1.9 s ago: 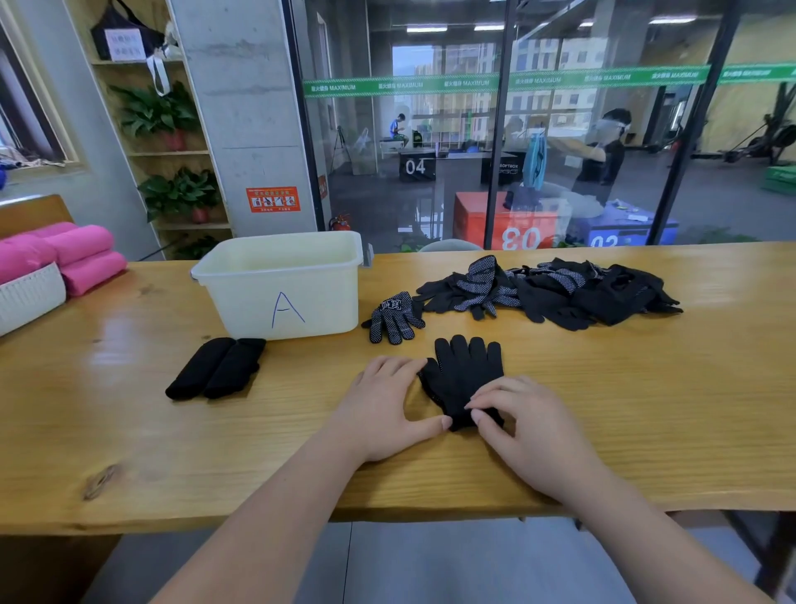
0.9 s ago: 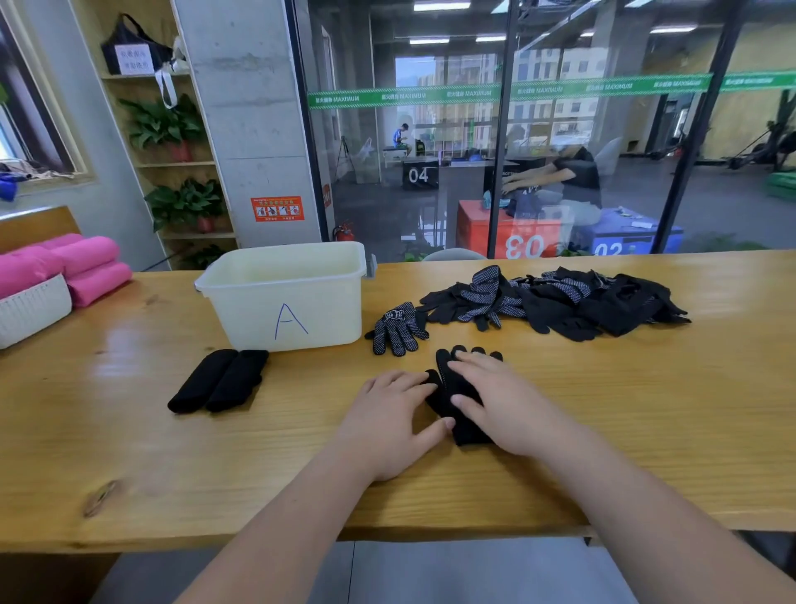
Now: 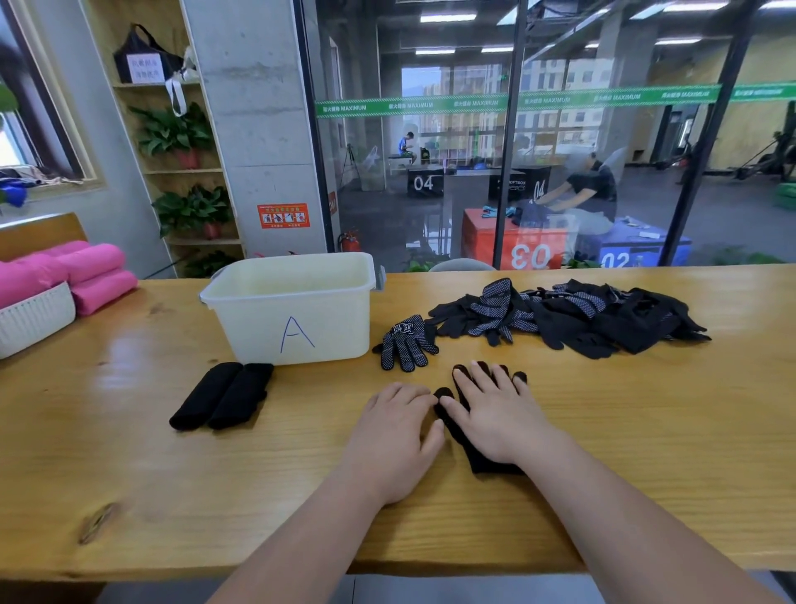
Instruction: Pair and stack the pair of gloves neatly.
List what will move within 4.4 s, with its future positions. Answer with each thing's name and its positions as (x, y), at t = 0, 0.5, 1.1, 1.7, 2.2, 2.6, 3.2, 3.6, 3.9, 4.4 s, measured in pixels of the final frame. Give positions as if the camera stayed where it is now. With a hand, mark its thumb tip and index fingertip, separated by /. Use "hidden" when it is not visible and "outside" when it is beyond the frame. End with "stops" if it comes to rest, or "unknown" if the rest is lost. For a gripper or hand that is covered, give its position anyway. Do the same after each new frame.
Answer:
stacked pair of black gloves: (473, 430) (477, 416) (480, 407) (479, 400) (480, 401) (485, 411) (481, 406) (483, 409) (485, 420) (484, 418)
left hand: (441, 415)/(439, 391) (462, 436)/(454, 394) (471, 432)/(462, 401) (477, 444)/(469, 433) (463, 433)/(462, 428) (462, 430)/(452, 420) (463, 427)/(467, 416) (464, 425)/(468, 411) (462, 418)/(469, 394) (475, 436)/(468, 412)
right hand: (446, 391)/(458, 363) (477, 407)/(483, 373) (501, 437)/(497, 427) (503, 442)/(497, 434) (500, 444)/(498, 428) (504, 432)/(515, 406) (501, 436)/(498, 413) (514, 421)/(502, 406) (512, 416)/(506, 397) (511, 434)/(501, 420)

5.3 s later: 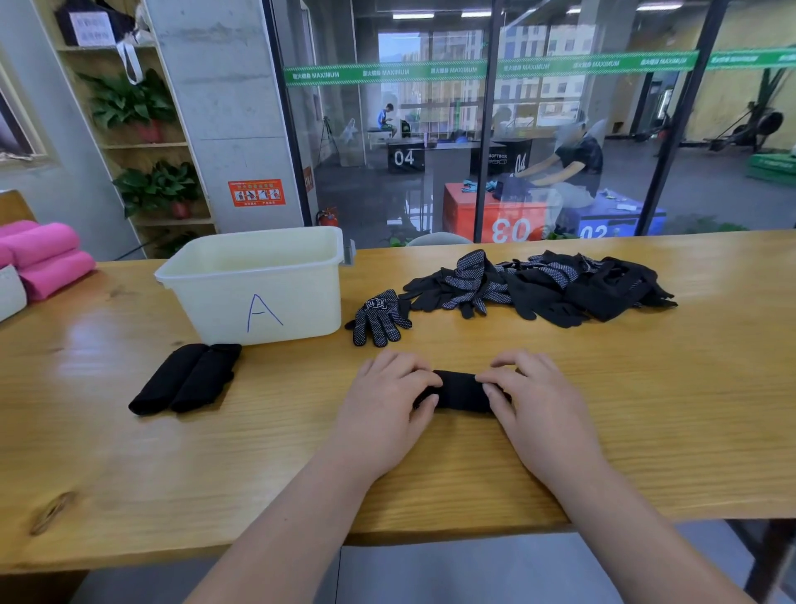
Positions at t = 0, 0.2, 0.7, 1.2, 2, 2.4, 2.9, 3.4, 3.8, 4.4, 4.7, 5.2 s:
stacked pair of black gloves: (458, 391) (459, 391) (447, 400) (436, 397) (352, 395) (278, 385) (237, 366) (239, 367) stops
black glove with white grip dots: (378, 316) (378, 316) (378, 316) (378, 316) (378, 316) (378, 316) (378, 316) (378, 316) (378, 316) (378, 316) (383, 312) (415, 340)
left hand: (432, 395)/(437, 381) (438, 397)/(441, 382) (442, 392)/(429, 362) (414, 376)/(414, 354) (306, 394)/(305, 361) (222, 382)/(211, 351) (207, 377)/(206, 353) (213, 373)/(210, 347) (243, 378)/(232, 359) (387, 356)/(375, 330) (416, 354)/(400, 327) (434, 376)/(424, 374)
right hand: (490, 388)/(484, 381) (490, 387)/(481, 381) (473, 430)/(461, 397) (459, 403)/(442, 358) (356, 398)/(354, 357) (279, 391)/(287, 350) (235, 377)/(248, 340) (239, 369)/(254, 335) (304, 369)/(318, 333) (424, 361)/(433, 330) (445, 356)/(451, 332) (458, 345)/(454, 327)

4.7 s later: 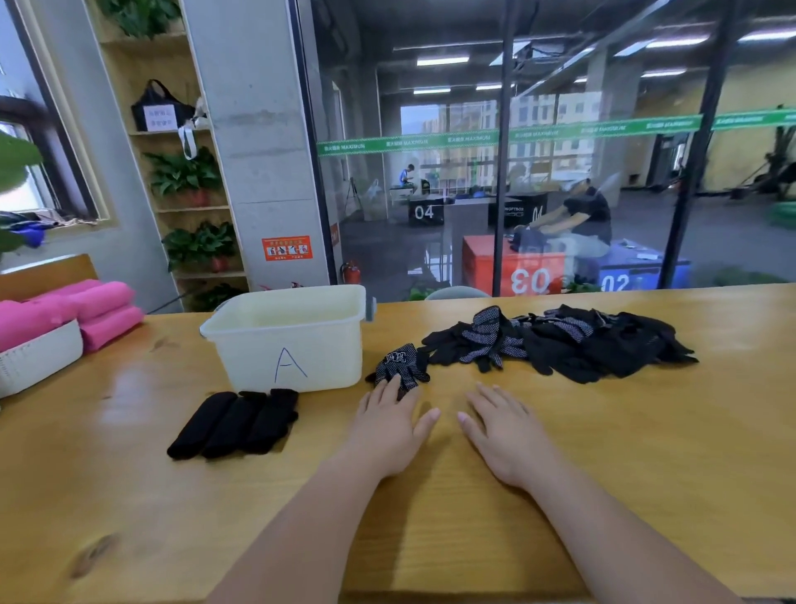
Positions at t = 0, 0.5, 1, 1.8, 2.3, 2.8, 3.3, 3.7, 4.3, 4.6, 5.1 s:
black glove with white grip dots: (402, 366) (433, 395) (443, 412) (438, 412) (423, 401) (407, 386) (401, 384) stops
black glove with white grip dots: (483, 335) (483, 335) (483, 335) (483, 335) (483, 335) (483, 335) (483, 335) (484, 340) (481, 371) (485, 406) (492, 393)
left hand: (434, 408)/(418, 382) (450, 431)/(441, 429) (418, 405)/(413, 400) (420, 408)/(420, 401) (438, 424)/(428, 405) (435, 418)/(426, 386) (432, 415)/(425, 389) (425, 412)/(420, 396) (417, 408)/(420, 406) (420, 412)/(421, 405) (421, 413)/(421, 407)
right hand: (461, 411)/(468, 387) (474, 401)/(470, 382) (473, 433)/(458, 402) (455, 437)/(449, 428) (477, 425)/(459, 418) (455, 397)/(461, 373) (438, 379)/(444, 361) (458, 383)/(449, 376) (502, 332)/(493, 327) (505, 386)/(491, 382) (505, 392)/(508, 380)

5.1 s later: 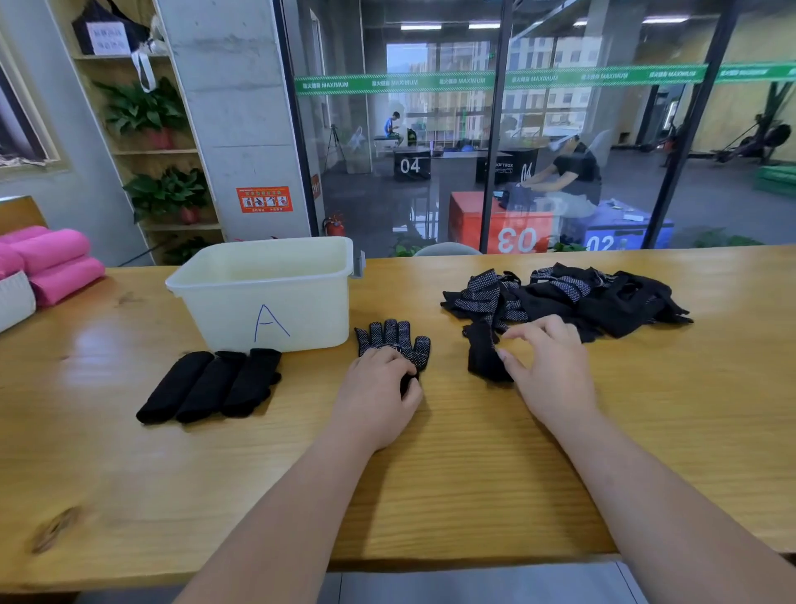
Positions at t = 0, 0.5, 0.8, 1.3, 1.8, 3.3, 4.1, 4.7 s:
black glove with white grip dots: (394, 345) (405, 350) (404, 362) (403, 361) (403, 361) (414, 386) (402, 399) (398, 397)
black glove with white grip dots: (486, 352) (477, 355) (474, 366) (483, 346) (481, 327) (494, 404) (506, 416) (498, 407)
left hand: (413, 374)/(414, 367) (423, 381)/(422, 379) (429, 393)/(427, 394) (414, 390)/(420, 372) (420, 394)/(423, 377) (440, 388)/(416, 351) (419, 419)/(420, 395) (408, 423)/(406, 422)
right hand: (502, 352)/(506, 340) (477, 369)/(480, 347) (476, 376)/(474, 366) (499, 293)/(490, 287) (508, 329)/(498, 329) (466, 385)/(482, 351) (486, 415)/(479, 409) (484, 426)/(476, 418)

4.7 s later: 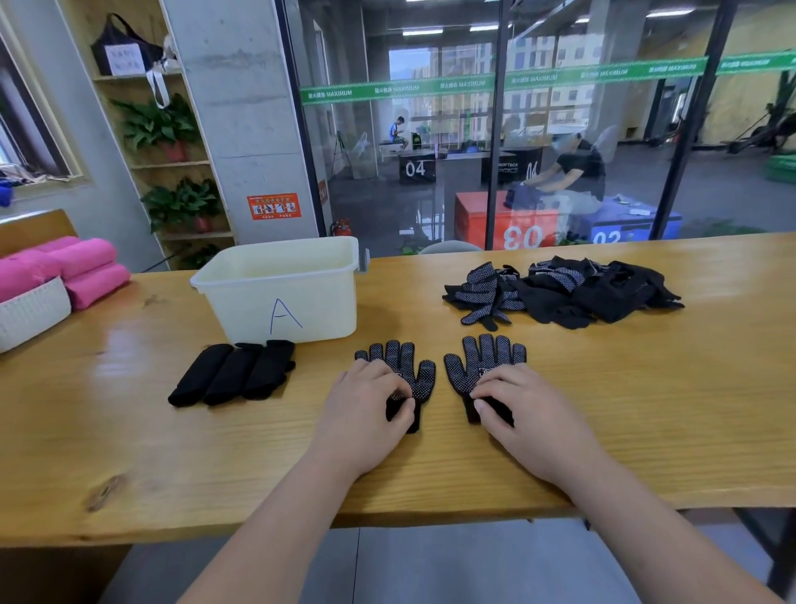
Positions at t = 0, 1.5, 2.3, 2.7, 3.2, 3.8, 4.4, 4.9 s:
black glove with white grip dots: (400, 376) (477, 350) (480, 281) (469, 352) (469, 362) (471, 366) (463, 377) (446, 372)
left hand: (410, 400)/(408, 399) (444, 386)/(443, 362) (457, 400)/(449, 381) (462, 402)/(451, 377) (465, 406)/(445, 375) (463, 405)/(450, 369) (461, 396)/(452, 374) (411, 355)/(412, 358)
right hand: (479, 400)/(472, 395) (495, 318)/(482, 305) (493, 278)/(479, 262) (482, 383)/(474, 372) (477, 399)/(471, 389) (471, 396)/(470, 400) (455, 354)/(460, 334) (416, 355)/(432, 329)

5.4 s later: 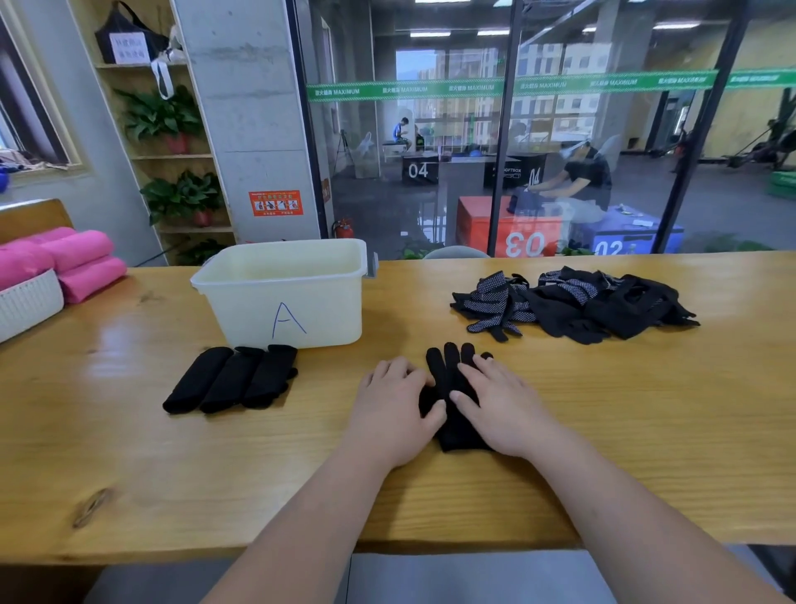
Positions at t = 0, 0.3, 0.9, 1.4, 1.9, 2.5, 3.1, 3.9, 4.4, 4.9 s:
black glove with white grip dots: (455, 399) (461, 398) (461, 389) (461, 379) (468, 387) (464, 385) (465, 385) (466, 394) stops
black glove with white grip dots: (458, 405) (466, 406) (473, 392) (469, 400) (478, 398) (476, 397) (475, 390) (478, 391) (486, 389) (482, 386)
left hand: (442, 396)/(432, 381) (444, 398)/(434, 374) (447, 413)/(445, 414) (453, 416)/(452, 405) (452, 408)/(440, 389) (457, 416)/(452, 399) (444, 398)/(446, 385) (457, 410)/(449, 389) (441, 391)/(442, 374) (444, 396)/(448, 384)
right hand: (455, 387)/(461, 356) (475, 411)/(477, 370) (472, 437)/(471, 422) (483, 410)/(481, 404) (482, 412)/(483, 386) (479, 417)/(483, 404) (489, 400)/(483, 386) (488, 403)/(478, 392) (495, 397)/(489, 373) (498, 392)/(493, 385)

